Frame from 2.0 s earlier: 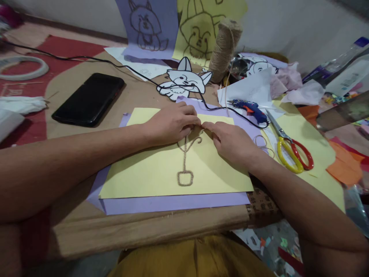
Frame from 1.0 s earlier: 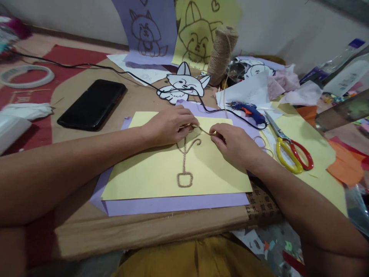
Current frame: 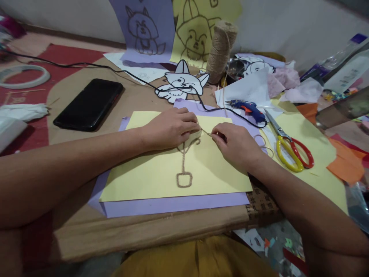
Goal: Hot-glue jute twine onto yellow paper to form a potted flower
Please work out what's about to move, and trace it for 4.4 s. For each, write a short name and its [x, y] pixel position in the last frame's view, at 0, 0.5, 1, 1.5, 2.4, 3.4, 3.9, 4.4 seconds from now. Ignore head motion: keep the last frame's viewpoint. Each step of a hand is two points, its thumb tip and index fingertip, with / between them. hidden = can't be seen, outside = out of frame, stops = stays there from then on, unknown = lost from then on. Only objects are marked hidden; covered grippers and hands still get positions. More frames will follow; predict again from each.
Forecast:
jute twine strand: [206, 132] [203, 135] [201, 134] [207, 140] [219, 157] [222, 145] [219, 123] [224, 143]
left hand: [191, 131]/[200, 131] [189, 131]/[198, 131] [190, 131]/[198, 129] [193, 125]/[188, 122] [199, 119]/[200, 121] [213, 153]/[220, 137] [212, 124]/[208, 132] [207, 129]/[209, 131]
right hand: [214, 135]/[213, 138] [207, 144]/[205, 146] [201, 148]/[203, 144] [210, 136]/[212, 139] [223, 117]/[218, 121] [231, 144]/[229, 147] [226, 138]/[221, 130] [246, 130]/[244, 127]

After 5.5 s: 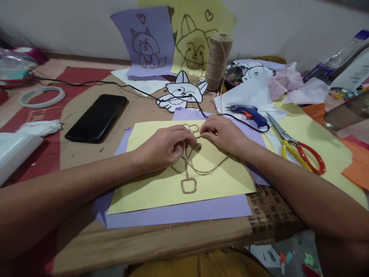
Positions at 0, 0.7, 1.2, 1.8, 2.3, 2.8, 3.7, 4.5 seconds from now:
jute twine strand: [206, 172] [209, 173] [209, 173] [209, 173] [207, 165] [206, 165] [206, 165] [210, 163]
left hand: [180, 145]/[197, 144] [198, 146]/[200, 143] [197, 148]/[199, 140] [198, 148]/[200, 141] [193, 137]/[197, 135] [192, 133]/[193, 136] stops
right hand: [202, 134]/[201, 136] [206, 132]/[200, 134] [205, 131]/[198, 132] [205, 131]/[199, 133] [213, 127]/[209, 128] [210, 130]/[203, 131] [207, 136]/[199, 134] [251, 118]/[255, 114]

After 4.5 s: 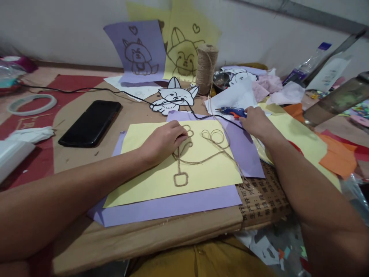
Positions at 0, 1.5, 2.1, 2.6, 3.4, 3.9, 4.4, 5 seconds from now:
blue hot glue gun: [238, 112] [223, 119] [220, 124] stops
right hand: [239, 119]/[243, 115] [225, 131]/[226, 125] [222, 137]/[218, 126] [221, 137]/[220, 129] [219, 139]/[216, 128] [221, 137]/[218, 128] [221, 138]/[217, 128] [220, 137]/[216, 124]

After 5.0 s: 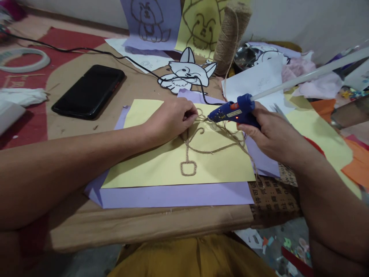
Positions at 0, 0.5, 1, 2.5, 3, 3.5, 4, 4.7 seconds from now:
blue hot glue gun: [238, 111] [237, 111] [241, 107] [242, 106] [241, 108] [240, 109] [244, 104] [238, 109]
right hand: [239, 126]/[235, 111] [239, 127]/[236, 115] [242, 124]/[240, 112] [241, 122]/[240, 112] [241, 122]/[239, 111] [241, 123]/[237, 111] [244, 120]/[241, 109] [240, 123]/[236, 112]

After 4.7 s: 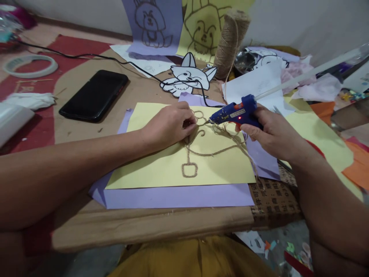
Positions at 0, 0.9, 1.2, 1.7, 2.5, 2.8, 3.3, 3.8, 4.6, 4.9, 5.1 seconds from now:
blue hot glue gun: [238, 112] [238, 113] [239, 111] [236, 115] [233, 117] [233, 118] [236, 118] [231, 120] [227, 119] stops
right hand: [240, 126]/[237, 115] [239, 127]/[235, 114] [239, 127]/[234, 115] [237, 130]/[232, 115] [235, 133]/[231, 118] [235, 132]/[232, 122] [238, 133]/[236, 123] [232, 134]/[233, 127] [228, 134]/[227, 121] stops

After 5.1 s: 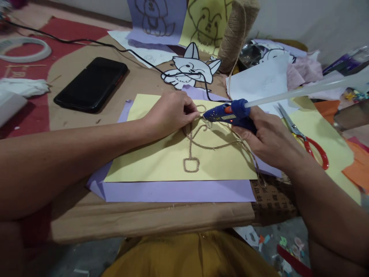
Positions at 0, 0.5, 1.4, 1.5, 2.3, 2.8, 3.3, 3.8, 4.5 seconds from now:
blue hot glue gun: [232, 114] [238, 112] [255, 95] [262, 92] [259, 94] [254, 96] [248, 99] stops
right hand: [233, 129]/[232, 116] [241, 127]/[238, 116] [257, 107]/[253, 104] [262, 101]/[259, 99] [257, 99]/[257, 104] [233, 105]/[228, 103] [218, 118]/[207, 121] [217, 119]/[207, 121] [222, 124]/[207, 110]

